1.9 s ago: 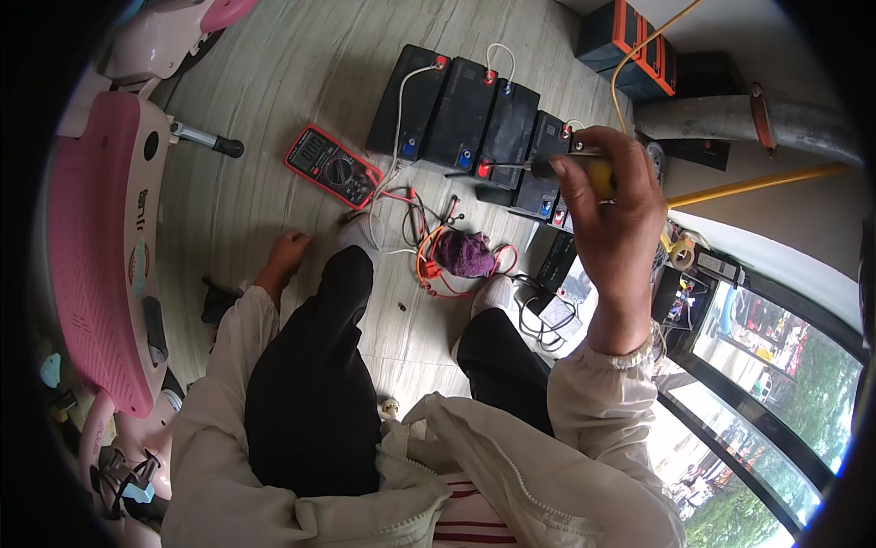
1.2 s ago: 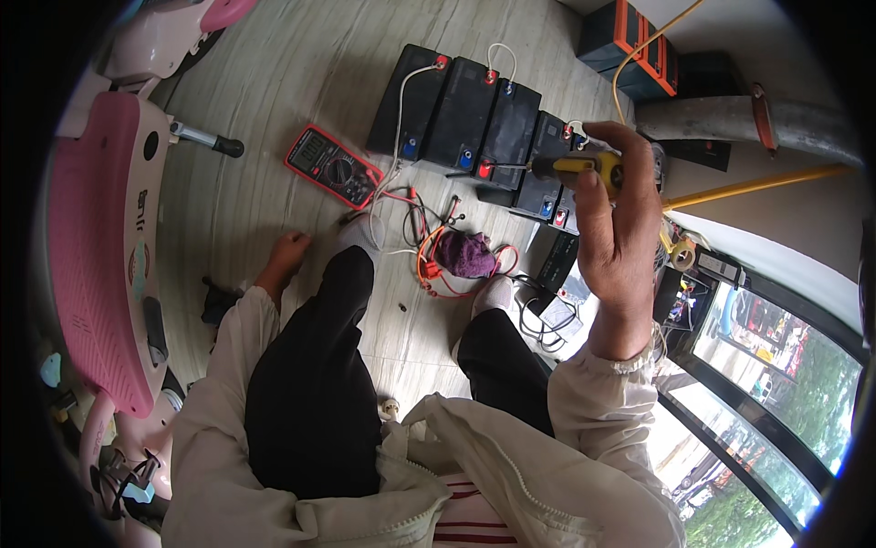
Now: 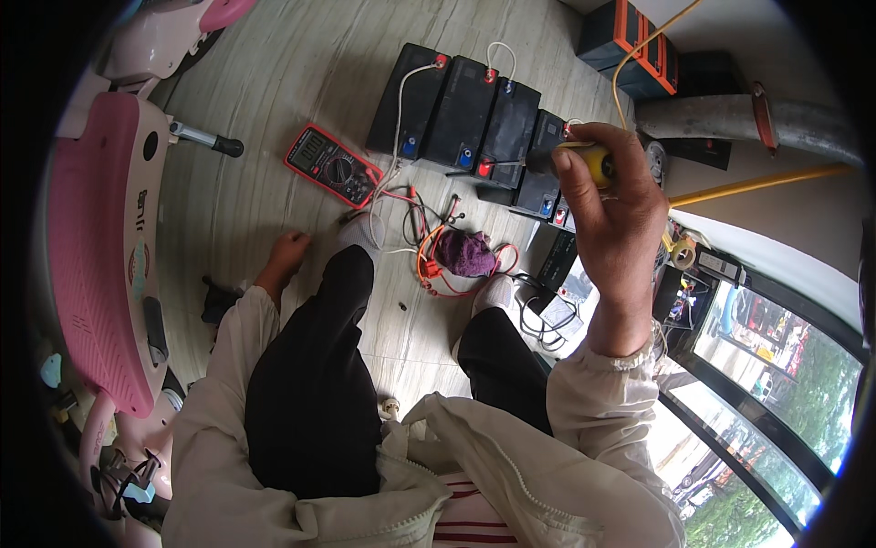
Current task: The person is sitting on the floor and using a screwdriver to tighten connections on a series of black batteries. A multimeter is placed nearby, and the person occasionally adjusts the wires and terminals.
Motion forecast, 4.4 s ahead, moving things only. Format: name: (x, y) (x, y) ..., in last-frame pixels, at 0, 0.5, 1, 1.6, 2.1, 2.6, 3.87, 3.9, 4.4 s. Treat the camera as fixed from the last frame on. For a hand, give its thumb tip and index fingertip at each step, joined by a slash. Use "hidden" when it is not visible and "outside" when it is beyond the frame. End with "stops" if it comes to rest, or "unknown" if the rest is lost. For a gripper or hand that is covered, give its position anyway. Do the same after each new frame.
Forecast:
yellow and black screwdriver: (558, 162) (553, 164) (556, 162) (554, 158) (553, 156) (560, 159) (544, 180) (544, 180) (535, 189)
left hand: (309, 232)/(309, 242) (308, 232)/(308, 243) (308, 232)/(309, 241) (307, 233)/(307, 242) (309, 244)/(319, 239) (384, 170)/(392, 172) (390, 167)/(403, 163) (390, 168)/(403, 164) (390, 175)/(401, 174)
right hand: (548, 159)/(577, 142) (553, 162)/(567, 136) (546, 163)/(570, 132) (545, 154)/(582, 133) (564, 144)/(588, 131) (560, 147)/(597, 134) (583, 183)/(603, 151) (582, 184)/(603, 151) (570, 198)/(588, 157)

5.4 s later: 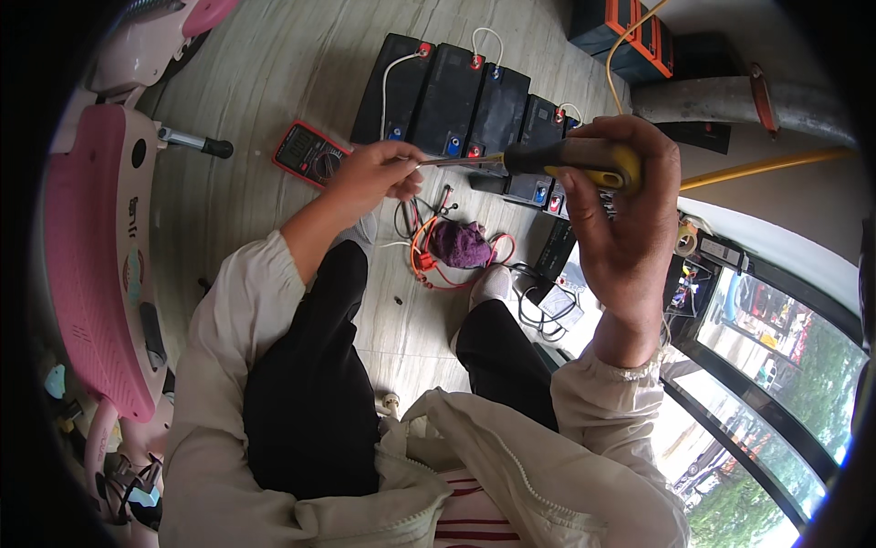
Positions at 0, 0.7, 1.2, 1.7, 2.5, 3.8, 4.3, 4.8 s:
yellow and black screwdriver: (541, 160) (535, 148) (528, 133) (526, 132) (521, 120) (520, 124) (514, 120) (512, 120)
small metal terminal screw: (413, 162) (456, 144) (454, 142) (451, 143) (446, 140) stops
left hand: (411, 160)/(422, 161) (446, 166)/(456, 140) (447, 166)/(453, 139) (407, 189)/(427, 151) (398, 186)/(426, 152) stops
right hand: (555, 172)/(601, 120) (548, 171)/(542, 122) (542, 149)/(547, 101) (514, 141)/(555, 95) (529, 112)/(559, 81) (501, 130)/(543, 103) (505, 122)/(536, 95) (506, 116)/(537, 92)

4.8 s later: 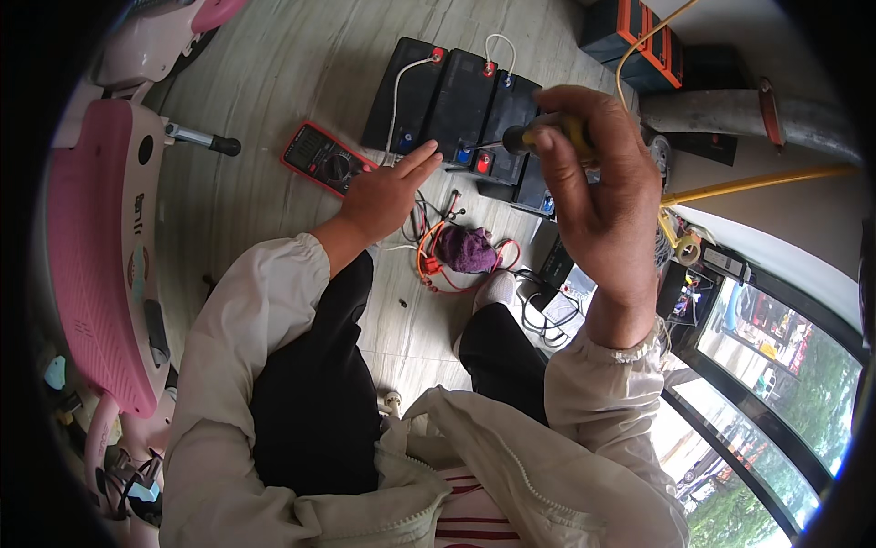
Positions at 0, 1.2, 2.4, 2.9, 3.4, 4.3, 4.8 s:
right hand: (521, 134)/(553, 109) (528, 132)/(557, 104) (533, 136)/(557, 113) (533, 137)/(557, 123) (536, 133)/(553, 121) (537, 127)/(553, 113) (538, 123)/(557, 112)

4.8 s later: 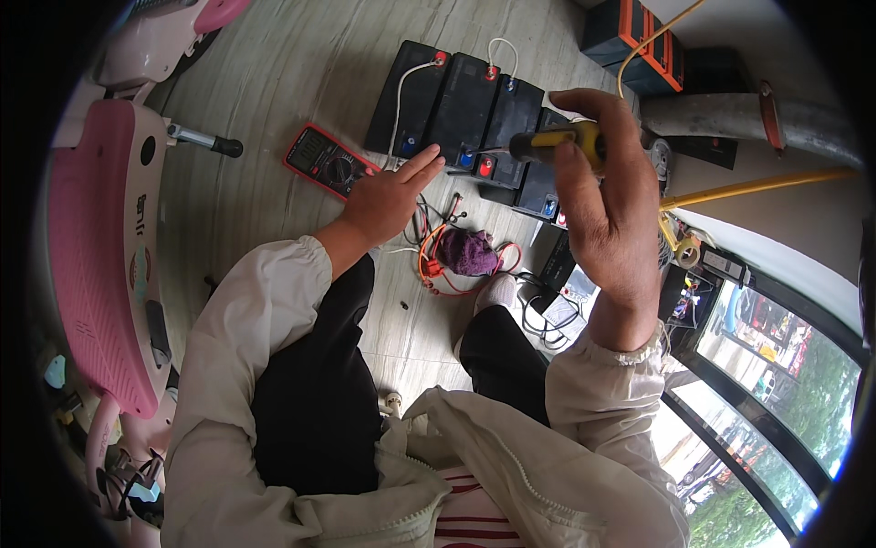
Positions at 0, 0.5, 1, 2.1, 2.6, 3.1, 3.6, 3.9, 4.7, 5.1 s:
right hand: (543, 131)/(561, 120) (542, 133)/(560, 120) (534, 132)/(556, 124) (542, 130)/(566, 117) (541, 141)/(562, 107) (531, 146)/(561, 123) (538, 142)/(563, 125) (535, 143)/(563, 122) (528, 144)/(558, 121) (514, 150)/(557, 114)

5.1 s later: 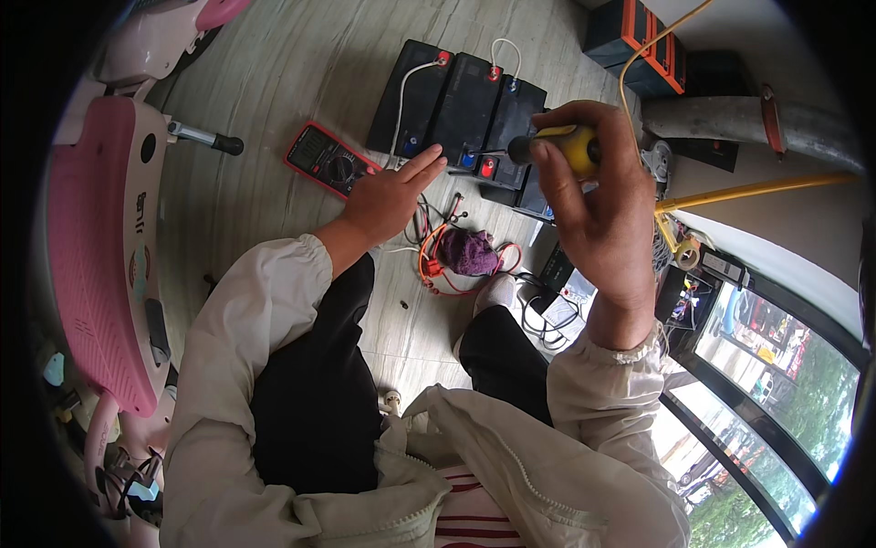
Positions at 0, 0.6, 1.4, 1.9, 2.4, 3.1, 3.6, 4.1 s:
yellow and black screwdriver: (530, 148) (550, 143) (667, 160) (668, 162) (671, 163) (671, 157) (676, 157) (666, 147)
right hand: (517, 153)/(560, 116) (551, 133)/(596, 106) (696, 147)/(705, 159) (696, 151)/(705, 162) (699, 153)/(707, 161) (698, 145)/(702, 148) (696, 147)/(702, 145) (690, 110)/(687, 122)

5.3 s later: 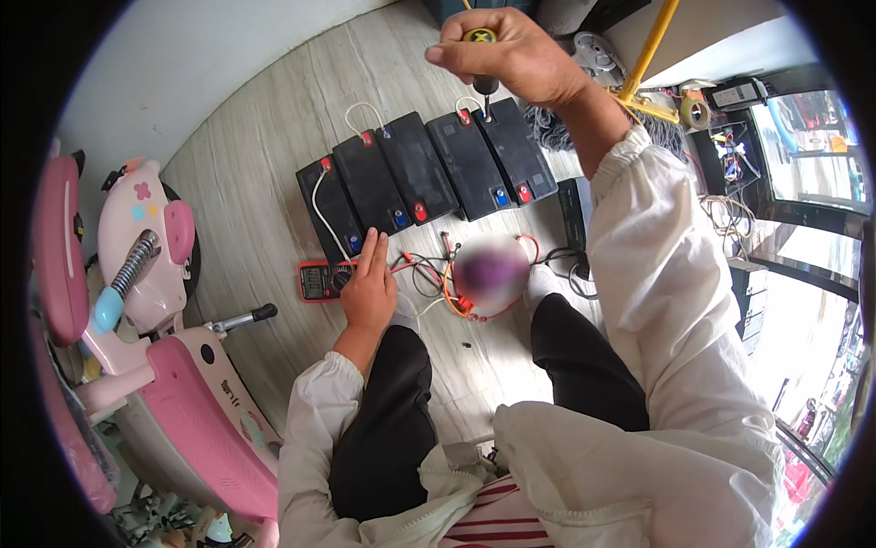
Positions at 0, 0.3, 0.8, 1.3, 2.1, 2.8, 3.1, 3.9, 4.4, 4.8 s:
yellow and black screwdriver: (485, 79) (511, 64) (522, 61) (517, 64) (518, 63) (513, 63) (502, 65) (519, 62) (513, 62) (525, 69)
right hand: (430, 50)/(462, 64) (492, 22)/(529, 7) (525, 31)/(544, 16) (520, 27)/(539, 16) (514, 27)/(532, 18) (511, 29)/(534, 15) (493, 36)/(516, 14) (540, 44)/(540, 8) (535, 41)/(534, 13) (523, 29)/(549, 21)

